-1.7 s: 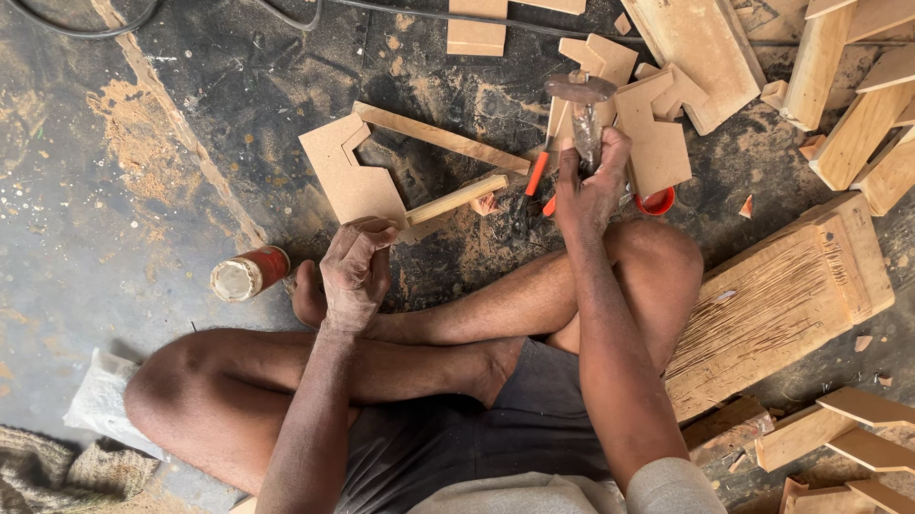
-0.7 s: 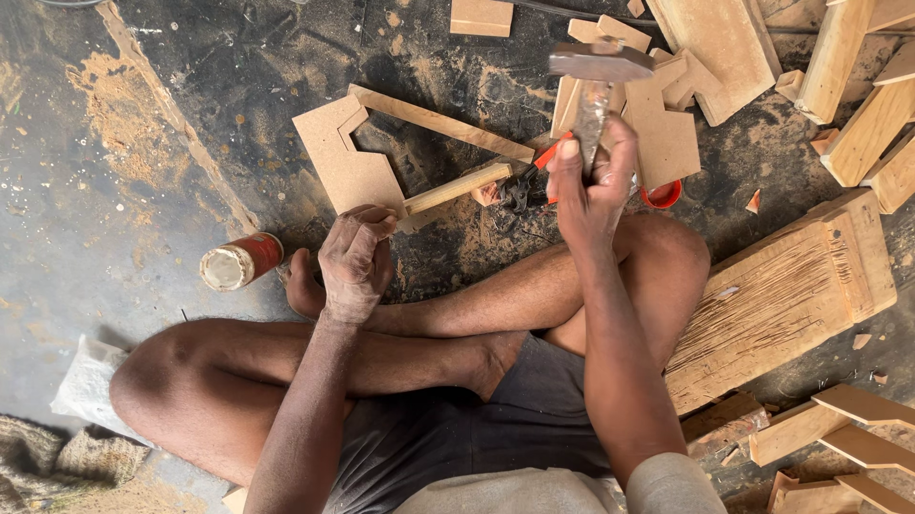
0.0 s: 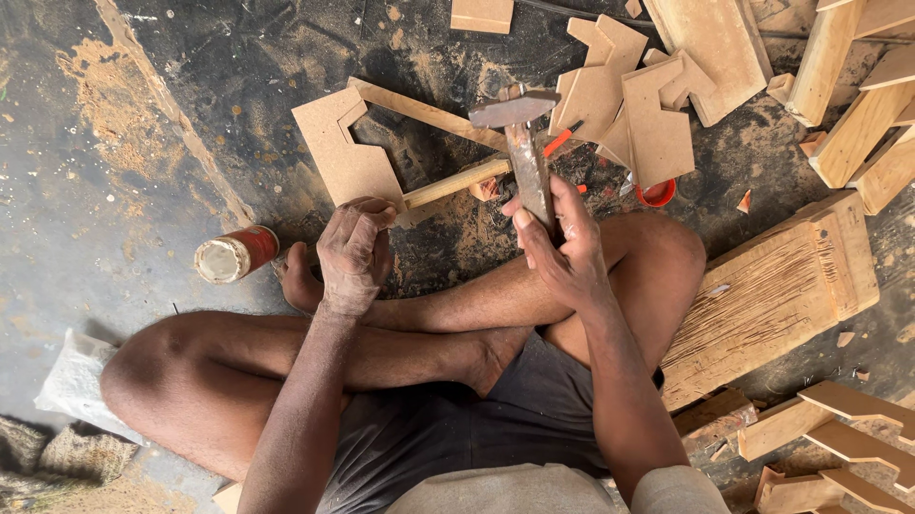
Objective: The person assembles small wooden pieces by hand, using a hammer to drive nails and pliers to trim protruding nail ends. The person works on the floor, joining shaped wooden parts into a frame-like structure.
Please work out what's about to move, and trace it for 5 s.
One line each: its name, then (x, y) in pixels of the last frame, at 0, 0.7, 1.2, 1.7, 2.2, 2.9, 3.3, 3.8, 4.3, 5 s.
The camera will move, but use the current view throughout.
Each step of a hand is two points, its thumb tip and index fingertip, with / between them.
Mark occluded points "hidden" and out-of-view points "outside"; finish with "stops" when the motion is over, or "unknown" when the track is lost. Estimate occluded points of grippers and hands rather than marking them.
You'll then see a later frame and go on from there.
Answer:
hammer: (523, 154) (470, 223) (471, 218) (475, 216) (467, 215) (488, 216) (497, 221) (469, 215) (489, 215) (479, 212)
wooden frame with notched plates and slats: (379, 160) (395, 151) (402, 148) (402, 148) (404, 147) (408, 144) (416, 143) stops
left hand: (379, 221)/(390, 214) (412, 205)/(396, 194) (417, 202)/(401, 186) (418, 201)/(403, 189) (420, 202)/(403, 187) (398, 184)/(339, 163) (421, 183)/(382, 172) stops
right hand: (521, 214)/(526, 176) (489, 264)/(492, 217) (499, 258)/(496, 211) (496, 262)/(498, 217) (497, 256)/(497, 208) (503, 259)/(512, 212) (502, 264)/(512, 216) (496, 263)/(496, 212) (507, 264)/(514, 222) (503, 261)/(509, 216)

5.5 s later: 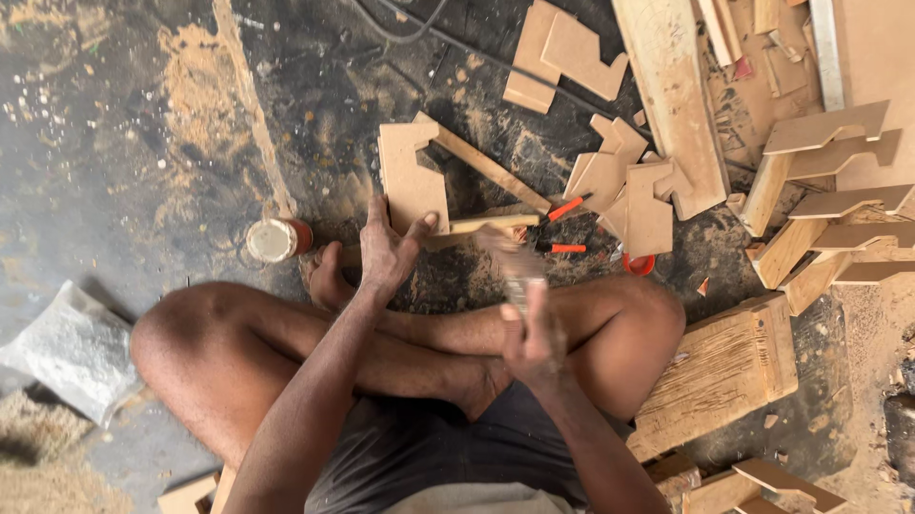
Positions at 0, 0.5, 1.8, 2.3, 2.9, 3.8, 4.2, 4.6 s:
hammer: (515, 271) (480, 252) (473, 254) (480, 260) (552, 229) (617, 203) stops
orange-handled pliers: (555, 231) (555, 231) (555, 231) (555, 231) (555, 231) (553, 223) (604, 232) (564, 237)
left hand: (431, 216)/(398, 202) (430, 215)/(398, 202) (429, 214)/(396, 201) (426, 216)/(396, 204) (423, 213)/(391, 198) (414, 209)/(392, 197) (414, 198)/(398, 196) (419, 196)/(404, 200)
right hand: (506, 305)/(525, 268) (492, 304)/(509, 263) (485, 303)/(499, 262) (489, 301)/(508, 262) (535, 265)/(571, 224) (517, 205)/(534, 212) (599, 215)/(595, 209) (616, 226)/(584, 212)

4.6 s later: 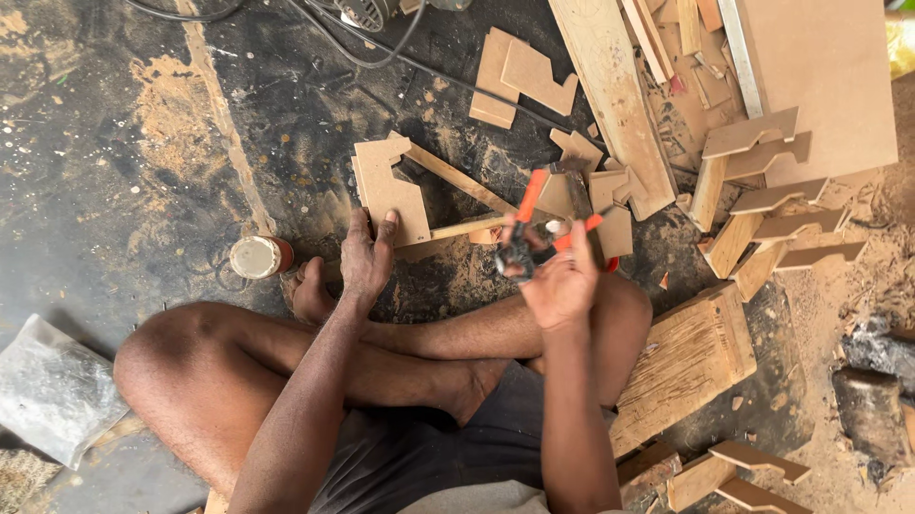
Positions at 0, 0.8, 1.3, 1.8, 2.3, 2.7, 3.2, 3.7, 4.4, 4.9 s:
orange-handled pliers: (536, 237) (433, 224) (443, 234) (426, 230) (425, 232) (435, 232) (426, 233) (461, 224) (528, 229) (552, 248)
wooden frame with notched plates and slats: (416, 196) (428, 197) (431, 196) (435, 196) (437, 195) (440, 195) (440, 195) (439, 199) (437, 201) (425, 205)
left hand: (392, 214)/(378, 219) (409, 215)/(391, 223) (441, 230)/(400, 224) (431, 220)/(401, 224) (433, 218)/(404, 223) (433, 217)/(406, 218) (433, 219)/(407, 219) (432, 225)/(407, 228) (417, 225)/(404, 226) (389, 233)/(379, 219)
right hand: (580, 230)/(551, 219) (462, 218)/(448, 210) (457, 225)/(450, 211) (490, 227)/(482, 176) (482, 213)/(461, 208) (517, 193)/(495, 206) (475, 223)/(462, 227) (552, 190)/(516, 201) (628, 194)/(586, 194) (595, 211)/(563, 214)

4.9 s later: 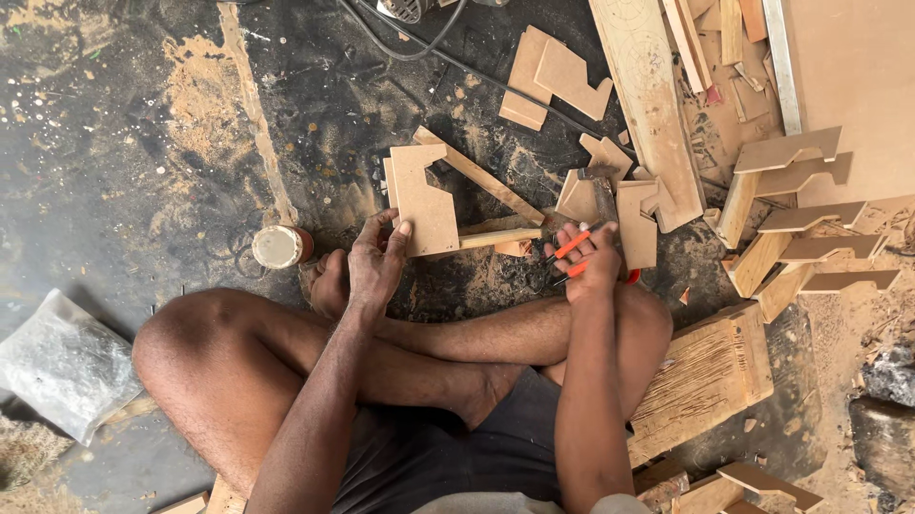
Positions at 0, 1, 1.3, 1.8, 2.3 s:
orange-handled pliers: (572, 254) (560, 239) stops
wooden frame with notched plates and slats: (445, 201) (431, 199) (439, 194) (446, 183) (440, 182)
left hand: (406, 228)/(397, 213) (381, 263)/(401, 225) (339, 256)/(325, 227) (219, 327)/(193, 291) (189, 323)/(173, 306)
right hand: (616, 219)/(583, 220) (492, 219)/(504, 199) (496, 220)/(514, 194) (496, 206)/(513, 182) (484, 202)/(501, 177)

